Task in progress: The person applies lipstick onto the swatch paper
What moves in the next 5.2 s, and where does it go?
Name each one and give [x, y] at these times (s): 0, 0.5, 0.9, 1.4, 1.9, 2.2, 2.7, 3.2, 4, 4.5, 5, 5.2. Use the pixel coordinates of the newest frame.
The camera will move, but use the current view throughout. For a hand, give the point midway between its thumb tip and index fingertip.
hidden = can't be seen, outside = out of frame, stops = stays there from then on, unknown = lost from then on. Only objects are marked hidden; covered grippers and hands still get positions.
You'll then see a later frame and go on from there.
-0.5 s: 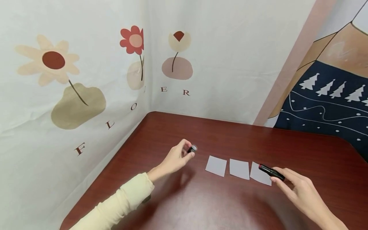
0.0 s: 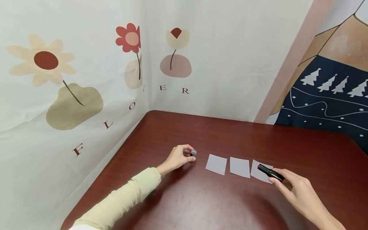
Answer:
black lipstick tube with red tip: [271, 172] [274, 171] [265, 161] [251, 164] [250, 166] [248, 164] [239, 155] [233, 155] [234, 154] [231, 156] [229, 155] [228, 154]
left hand: [190, 157] [189, 152] [221, 160] [243, 158] [241, 158] [240, 158] [220, 157] [230, 153] [211, 161] [211, 163] unknown
right hand: [266, 177] [270, 175] [261, 165] [247, 168] [247, 170] [243, 169] [235, 159] [231, 161] [230, 156] [226, 157] [225, 156] [223, 155]

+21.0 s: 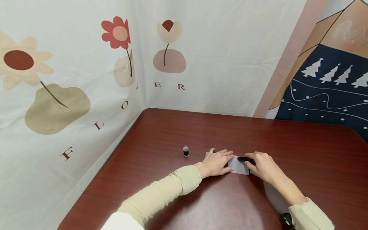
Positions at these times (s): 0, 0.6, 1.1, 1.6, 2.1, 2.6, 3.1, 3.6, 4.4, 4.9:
black lipstick tube with red tip: [247, 160] [248, 162] [248, 162] [248, 163] [249, 163] [248, 164] [249, 165] [249, 166] stops
right hand: [241, 159] [242, 161] [242, 163] [242, 163] [242, 164] [243, 165] [243, 166] [243, 167] stops

